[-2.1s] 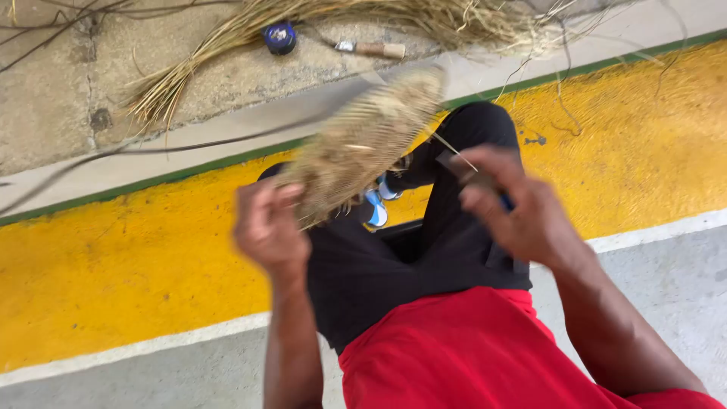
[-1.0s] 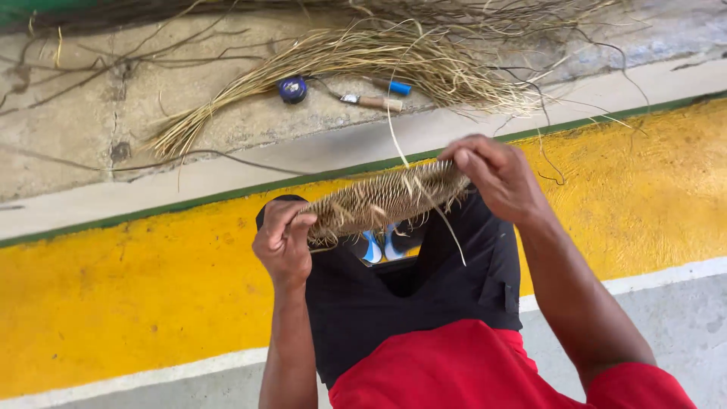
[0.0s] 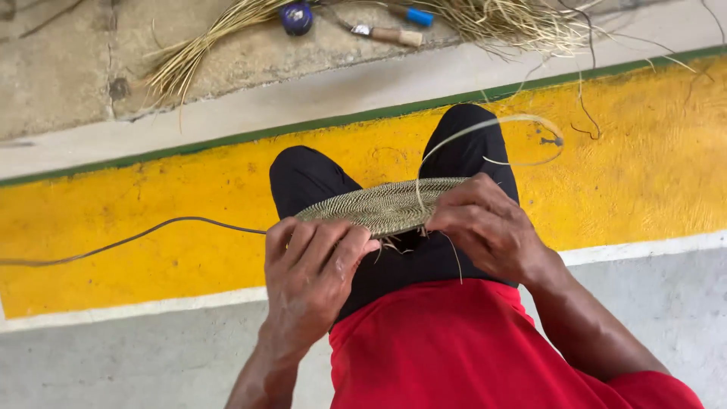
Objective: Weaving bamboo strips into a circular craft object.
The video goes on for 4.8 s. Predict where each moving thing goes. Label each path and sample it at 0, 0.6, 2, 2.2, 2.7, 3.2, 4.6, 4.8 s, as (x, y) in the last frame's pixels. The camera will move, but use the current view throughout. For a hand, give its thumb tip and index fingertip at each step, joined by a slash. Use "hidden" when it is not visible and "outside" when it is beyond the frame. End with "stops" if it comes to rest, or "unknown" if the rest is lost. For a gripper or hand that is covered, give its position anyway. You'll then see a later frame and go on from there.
oval woven tray: (386, 209) (377, 211) (371, 214) (371, 211) (366, 203) (363, 209) (369, 176) (367, 178)
thin pale bamboo strip: (500, 118) (476, 128) (475, 121) (474, 110) (450, 78) (465, 94) (442, 67) (471, 79)
long dark core strand: (142, 233) (135, 264) (142, 239) (142, 246) (133, 227) (146, 192) (133, 146) (127, 147)
left hand: (376, 242)/(366, 227) (391, 252)/(362, 234) (400, 245)/(368, 255) (396, 244)/(367, 245) (392, 227)/(393, 216) (396, 208)/(399, 192) (373, 142)/(396, 110) (376, 154)/(398, 115)
right hand: (436, 232)/(431, 224) (432, 231)/(436, 219) (428, 233)/(419, 228) (427, 232)/(418, 225) (423, 209)/(431, 195) (399, 171)/(410, 170) (416, 133)/(428, 128) (410, 147)/(411, 142)

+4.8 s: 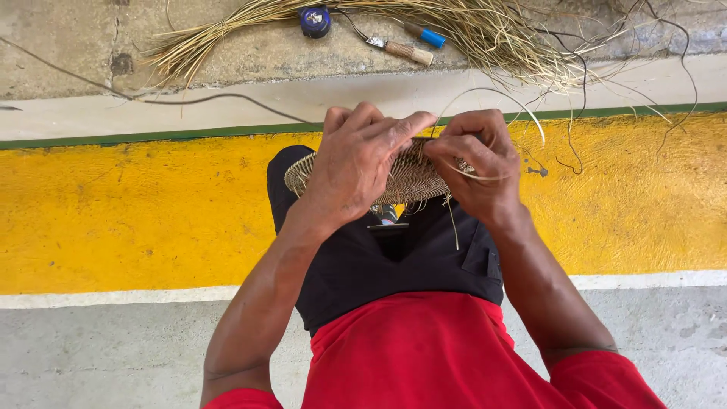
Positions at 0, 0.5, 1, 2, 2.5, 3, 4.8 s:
oval woven tray: (389, 173) (397, 200) (411, 187) (412, 196) (404, 192) (402, 192) (442, 196)
thin pale bamboo strip: (500, 93) (460, 288) (505, 123) (474, 120) (457, 119) (526, 189) hidden
long dark core strand: (170, 102) (175, 158) (216, 123) (224, 105) (176, 93) (179, 91) (227, 109)
left hand: (401, 151)/(429, 116) (417, 194)/(415, 184) (424, 168)/(424, 154) (425, 163)/(437, 151) (413, 161)/(439, 142) (417, 166)/(442, 146) (433, 166)/(444, 151)
right hand: (432, 150)/(437, 144) (428, 187)/(421, 179) (451, 135)/(432, 127) (650, 15)/(610, 21) (461, 165)/(479, 154) (439, 174)/(445, 166) (687, 52)/(648, 58)

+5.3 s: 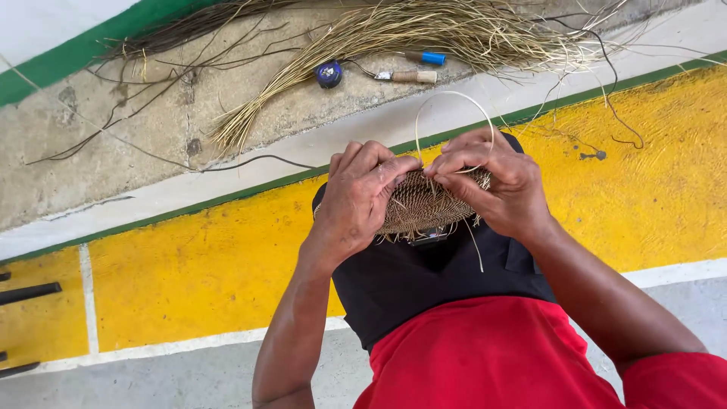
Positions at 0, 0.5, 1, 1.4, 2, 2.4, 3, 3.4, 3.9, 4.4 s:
oval woven tray: (409, 204) (404, 206) (427, 195) (424, 195) (433, 192) (420, 198) (414, 206) (413, 222) (403, 224) (395, 217)
thin pale bamboo strip: (457, 93) (465, 200) (454, 254) (438, 197) (454, 94) (436, 67) (457, 132) (483, 230) (489, 262) (479, 204)
long dark core strand: (199, 170) (201, 173) (200, 174) (205, 187) (223, 190) (218, 187) (210, 183) (220, 218) (198, 302) (200, 239)
left hand: (392, 184)/(417, 165) (398, 190)/(421, 168) (406, 199)/(431, 182) (411, 184)/(428, 170) (410, 178)/(412, 160) (405, 176)/(415, 164) (408, 178)/(418, 162) (414, 222)/(417, 200) (402, 268)/(366, 271) (411, 233)/(402, 220)
right hand: (439, 180)/(439, 172) (434, 192)/(427, 178) (417, 161)/(412, 159) (424, 157)/(416, 151) (502, 14)/(485, 53) (452, 167)/(463, 143) (429, 190)/(434, 180) (448, 222)/(440, 196) (450, 257)/(439, 239) (446, 236)/(440, 221)

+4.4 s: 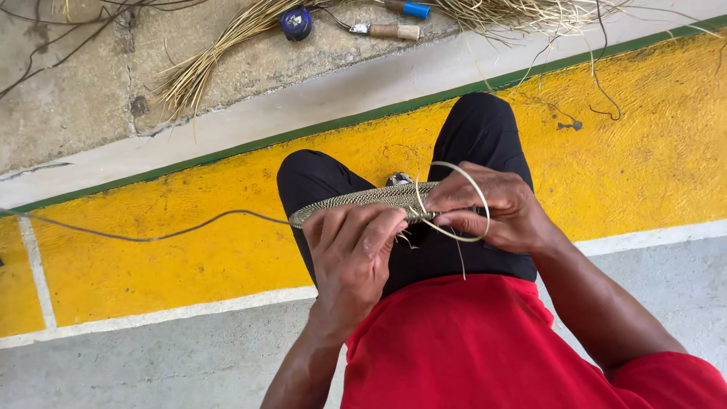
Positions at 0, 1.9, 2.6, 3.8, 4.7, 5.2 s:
oval woven tray: (389, 204) (404, 190) (409, 199) (397, 208) (421, 205) (390, 214)
thin pale bamboo strip: (479, 191) (413, 134) (395, 133) (473, 148) (442, 219) (452, 87)
long dark core strand: (159, 237) (156, 198) (145, 220) (160, 213) (167, 212) (172, 151)
left hand: (406, 224)/(397, 212) (402, 182)/(426, 167) (398, 177)/(403, 165) (405, 178)/(415, 159) (401, 195)/(420, 173) (404, 143)/(410, 124)
right hand: (442, 224)/(436, 208) (474, 5)/(456, 28) (397, 76)/(395, 81) (429, 184)/(432, 175) (414, 164)/(407, 159) (445, 159)/(432, 134)

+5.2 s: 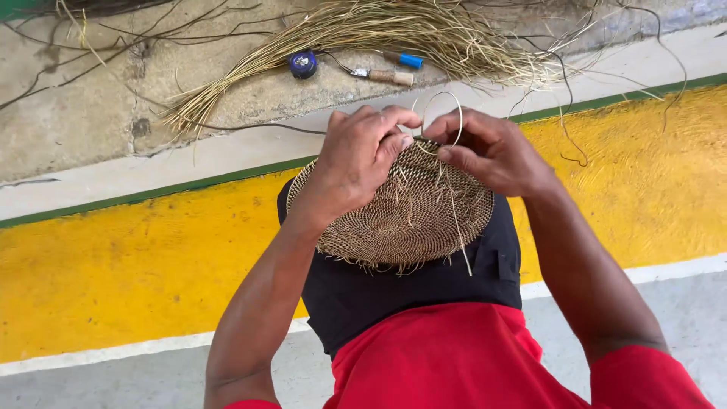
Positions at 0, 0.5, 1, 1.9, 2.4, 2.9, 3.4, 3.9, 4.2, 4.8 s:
oval woven tray: (392, 204) (394, 214) (397, 209) (393, 219) (392, 219) (404, 217) (410, 220) (412, 215) (403, 220) (391, 218)
thin pale bamboo strip: (452, 98) (463, 112) (477, 103) (475, 160) (469, 184) (445, 130) (431, 138) (442, 140) (452, 143) (489, 129)
long dark core strand: (204, 124) (424, 136) (221, 88) (217, 162) (220, 163) (204, 169) (211, 145) (209, 158) (198, 153) (194, 162)
left hand: (411, 136)/(416, 122) (417, 104)/(418, 98) (430, 144)/(428, 141) (427, 182)/(429, 175) (424, 191)/(440, 175) (423, 190)/(448, 176) (428, 191)/(450, 181) (424, 179)/(425, 176) (414, 171)/(431, 164) (409, 170)/(430, 157)
right hand: (443, 159)/(433, 138) (456, 171)/(442, 155) (458, 146)/(453, 132) (435, 152)/(450, 157) (461, 150)/(502, 166) (447, 106)/(463, 128) (414, 76)/(436, 99) unknown

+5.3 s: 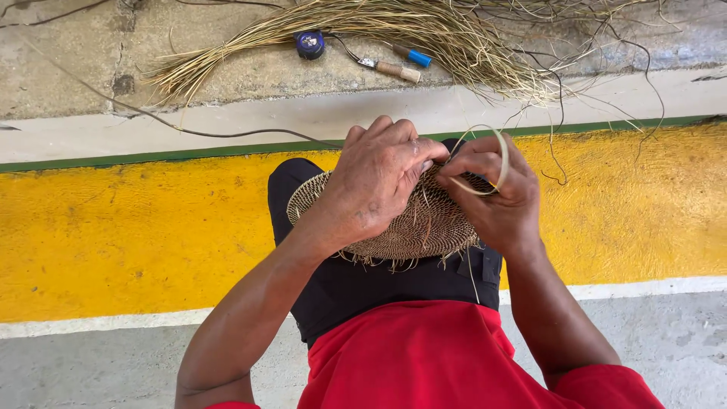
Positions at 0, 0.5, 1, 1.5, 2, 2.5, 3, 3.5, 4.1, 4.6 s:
oval woven tray: (389, 212) (391, 205) (398, 189) (380, 212) (386, 212) (378, 199) stops
thin pale bamboo strip: (502, 145) (504, 162) (436, 271) (481, 259) (462, 264) (463, 173) (474, 192) (447, 144) (449, 142) (491, 176)
long dark core strand: (187, 131) (192, 123) (182, 217) (171, 217) (165, 174) (183, 138) (178, 159) (176, 152) (177, 148) (169, 147)
left hand: (421, 170)/(443, 154) (417, 177)/(442, 155) (390, 244)/(394, 225) (409, 237)/(411, 219) (411, 215)/(411, 202) (413, 189)/(417, 176) (409, 199)/(429, 177) (405, 197)/(437, 181) (405, 184)/(426, 168) (407, 187)/(426, 167)
right hand: (438, 180)/(451, 168) (443, 185)/(455, 174) (429, 242)/(433, 228) (441, 238)/(446, 227) (432, 203)/(425, 195) (429, 173)/(433, 167) (452, 183)/(457, 181) (463, 122)/(468, 150) (511, 188)/(531, 178) (425, 192)/(437, 186)

